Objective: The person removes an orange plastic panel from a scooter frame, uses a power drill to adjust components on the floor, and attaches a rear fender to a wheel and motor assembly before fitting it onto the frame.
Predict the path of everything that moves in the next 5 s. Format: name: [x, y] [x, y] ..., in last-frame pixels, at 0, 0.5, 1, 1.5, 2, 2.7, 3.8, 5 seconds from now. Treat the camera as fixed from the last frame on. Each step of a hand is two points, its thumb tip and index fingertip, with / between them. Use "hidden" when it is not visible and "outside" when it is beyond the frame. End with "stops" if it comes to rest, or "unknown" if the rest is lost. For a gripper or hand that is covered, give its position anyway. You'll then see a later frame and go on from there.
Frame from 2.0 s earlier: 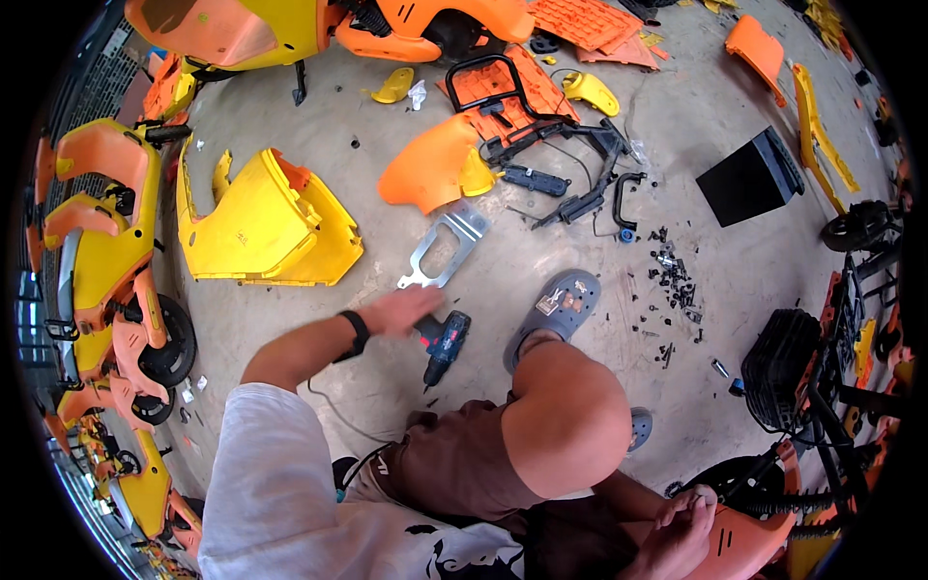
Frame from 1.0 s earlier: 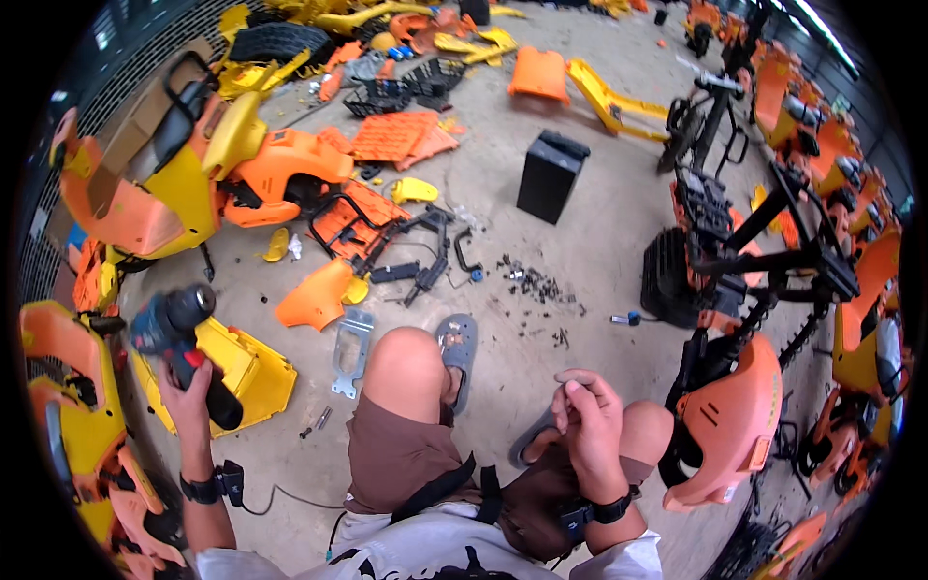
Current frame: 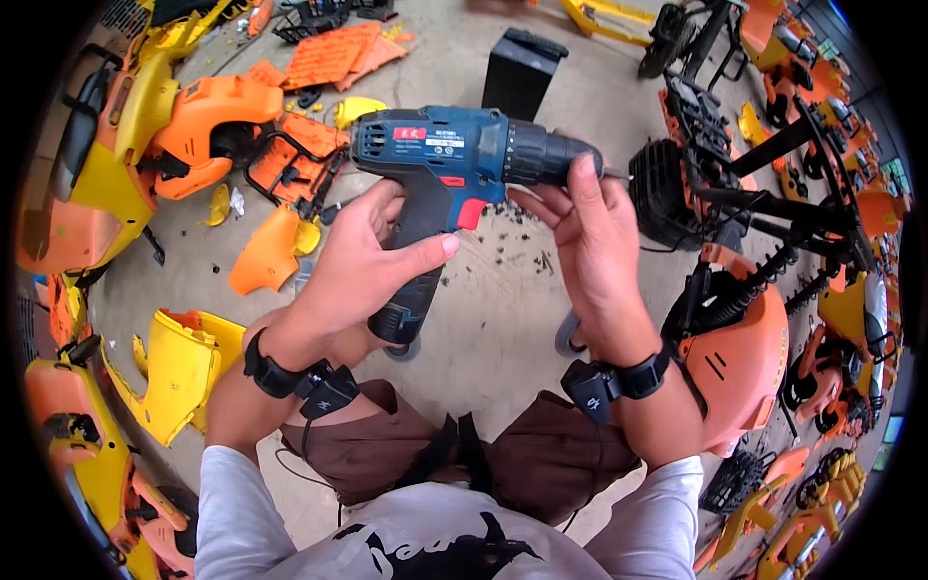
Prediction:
blue cordless drill: [442, 167] [510, 194] [572, 257] [562, 266] [545, 285] [501, 286] [506, 322] [488, 302]
dark screwdriver bit: [618, 174] [696, 205] hidden hidden hidden hidden hidden [549, 288]
left hand: [454, 245]/[443, 194] [506, 278]/[502, 231] [563, 294]/[557, 217] [569, 291]/[561, 245] [548, 309]/[547, 267] [537, 299]/[524, 281] [497, 345]/[508, 312] [494, 330]/[504, 292]
right hand: [587, 157]/[554, 139] [655, 190]/[628, 167] [579, 250]/[592, 218] [548, 265]/[570, 236] [544, 286]/[554, 252] [552, 274]/[556, 225] [515, 330]/[512, 268] [519, 334]/[527, 262]

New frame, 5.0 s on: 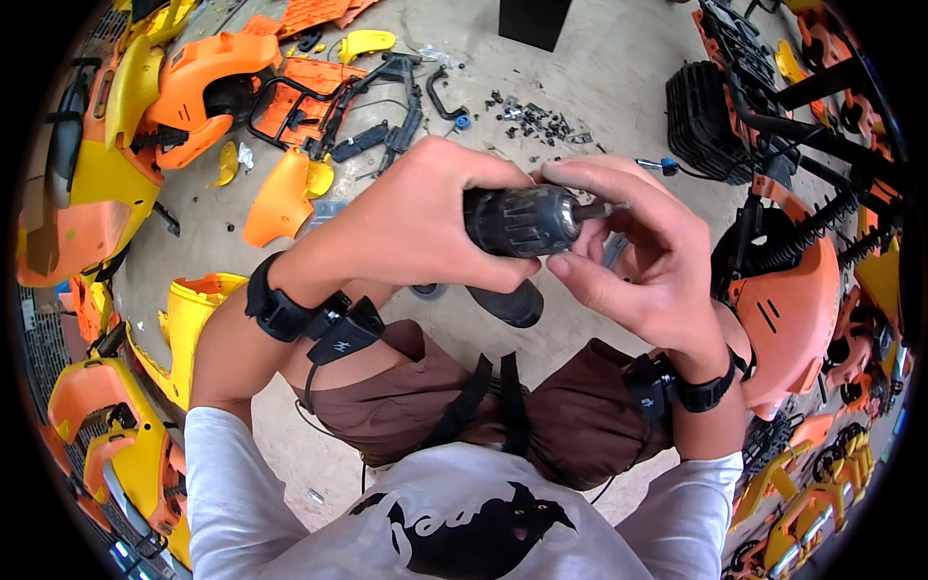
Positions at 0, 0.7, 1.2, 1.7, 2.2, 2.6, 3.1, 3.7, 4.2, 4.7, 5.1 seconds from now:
blue cordless drill: [510, 232] [490, 217] [446, 190] [467, 187] [541, 189] [557, 219] [532, 196] [527, 189] [581, 196] [587, 178] [577, 182]
dark screwdriver bit: [592, 212] [668, 161] hidden hidden hidden hidden hidden hidden hidden hidden hidden
silver driver bit: hidden hidden hidden hidden [647, 132] [626, 191] [602, 166] [589, 154] [645, 168] [622, 146] [604, 131]
left hand: [520, 268]/[531, 218] [502, 252]/[494, 208] [472, 218]/[464, 177] [479, 213]/[484, 162] [556, 220]/[552, 170] [558, 249]/[552, 206] [537, 227]/[531, 182] [540, 218]/[530, 173] [578, 238]/[554, 195] [579, 218]/[553, 191] [579, 221]/[560, 178]
right hand: [553, 274]/[560, 176] [671, 155]/[657, 145] [560, 188]/[558, 209] [550, 175]/[558, 188] [667, 126]/[664, 114] [624, 196]/[630, 179] [644, 179]/[620, 135] [613, 199]/[622, 117] [593, 209]/[625, 129] [603, 187]/[621, 134] [593, 181]/[601, 131]

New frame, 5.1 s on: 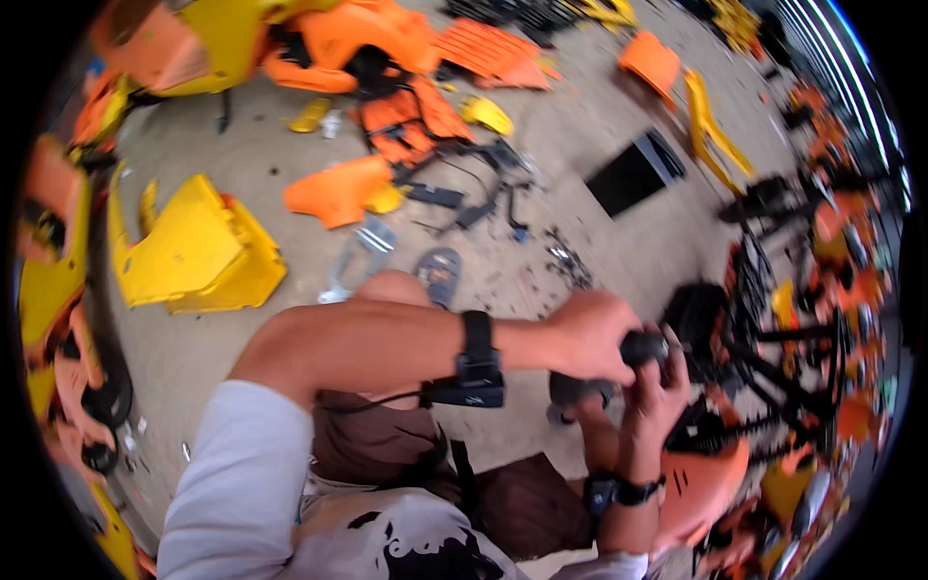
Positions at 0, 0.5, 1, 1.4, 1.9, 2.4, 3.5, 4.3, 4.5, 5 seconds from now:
blue cordless drill: [635, 352] [629, 322] [608, 260] [559, 207] [513, 204] [525, 211] [534, 216] [538, 231] [542, 230] [537, 237]
silver driver bit: [670, 335] [664, 318] [646, 240] [603, 178] [527, 161] [528, 169] [545, 179] [543, 202] [547, 202] [544, 194]
small black bolts: hidden hidden hidden hidden hidden [541, 320] [571, 348] hidden hidden hidden
left hand: [627, 376]/[625, 344] [631, 341]/[638, 309] [619, 277]/[614, 246] [569, 230]/[558, 198] [527, 218]/[516, 186] [532, 223]/[525, 201] [541, 229]/[532, 203] [544, 245]/[535, 216] stops
right hand: [649, 359]/[661, 328] [648, 334]/[653, 310] [518, 357]/[515, 358] [502, 367]/[507, 366] [541, 322]/[548, 322] [535, 317]/[543, 317] [564, 343]/[567, 348] [567, 333]/[572, 338] [564, 336]/[570, 340] [540, 337]/[552, 340]

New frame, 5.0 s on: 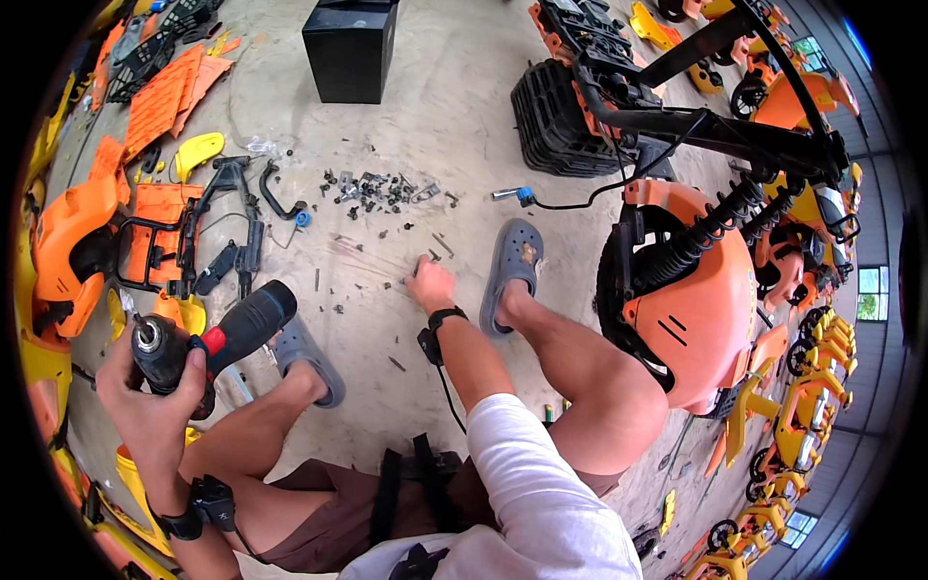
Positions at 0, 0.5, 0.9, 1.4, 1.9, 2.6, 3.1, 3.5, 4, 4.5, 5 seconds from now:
blue cordless drill: [181, 355] [181, 356] [180, 357] [188, 357] [206, 386] [198, 340] [251, 425] [305, 445] [303, 392] [341, 451] [536, 394]
silver driver bit: [141, 323] [140, 324] [142, 326] [159, 306] hidden hidden hidden hidden hidden [268, 351] [384, 281]
small black bolts: hidden hidden hidden hidden hidden [320, 318] [315, 352] hidden hidden hidden [324, 395]
left hand: [189, 355]/[165, 335] [188, 355]/[162, 336] [188, 358]/[165, 343] [204, 361]/[175, 337] [138, 335]/[140, 306] [189, 343]/[230, 305] [237, 399]/[280, 359] [384, 438]/[337, 397] [240, 372]/[285, 359] [323, 398]/[330, 394] [311, 401]/[333, 371]
right hand: [409, 278]/[424, 267] [410, 274]/[425, 269] [407, 279]/[419, 276] [414, 283]/[431, 302] [498, 322]/[480, 296] [344, 327]/[327, 310] [330, 376]/[323, 358] [326, 380]/[324, 369] [427, 331]/[419, 288] [426, 454]/[383, 400] [492, 452]/[464, 387]

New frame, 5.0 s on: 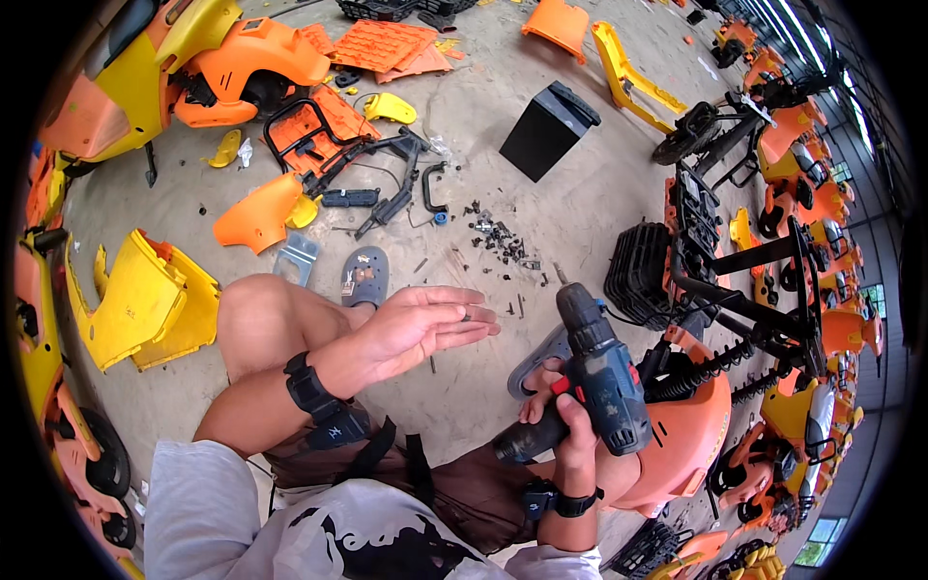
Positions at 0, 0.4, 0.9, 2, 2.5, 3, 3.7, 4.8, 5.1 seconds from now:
blue cordless drill: [597, 380] [541, 396] [501, 400] [470, 411] [630, 500] [570, 402] [469, 333] stops
silver driver bit: [560, 274] [497, 291] [449, 304] hidden [712, 404] [620, 343] [480, 280] [467, 283] [463, 284]
small black bolts: [467, 313] [448, 302] [436, 297] hidden hidden hidden hidden hidden hidden
left hand: [460, 309]/[481, 304] [445, 301]/[461, 290] [438, 277]/[450, 280] [445, 256]/[464, 258] [723, 367]/[711, 385] [630, 332]/[621, 340] [474, 271]/[472, 277] [563, 339]/[569, 342] [560, 356]/[566, 359]
right hand: [556, 403]/[548, 365] [509, 413]/[510, 406] [478, 419]/[485, 407] [479, 414]/[489, 378] [605, 502]/[644, 473] [554, 410]/[582, 394] [478, 352]/[483, 327] [641, 472]/[636, 468] [658, 480]/[653, 476]

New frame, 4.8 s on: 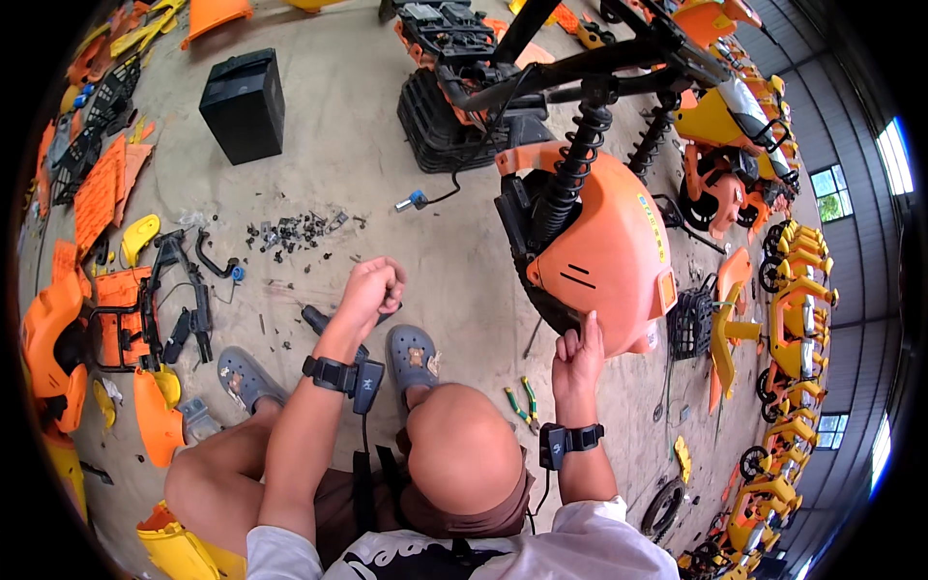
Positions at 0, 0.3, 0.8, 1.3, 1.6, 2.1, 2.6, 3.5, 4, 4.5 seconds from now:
left hand: [393, 281]/[399, 278] [396, 308]/[403, 307] [358, 351]/[363, 350] unknown
right hand: [598, 318]/[589, 316] [623, 311]/[615, 310] [645, 319]/[612, 292] [538, 328]/[533, 319] [456, 313]/[454, 306] [384, 310]/[380, 303] [355, 292]/[355, 287] [460, 336]/[460, 334] [455, 375]/[456, 375] [554, 522]/[551, 523]

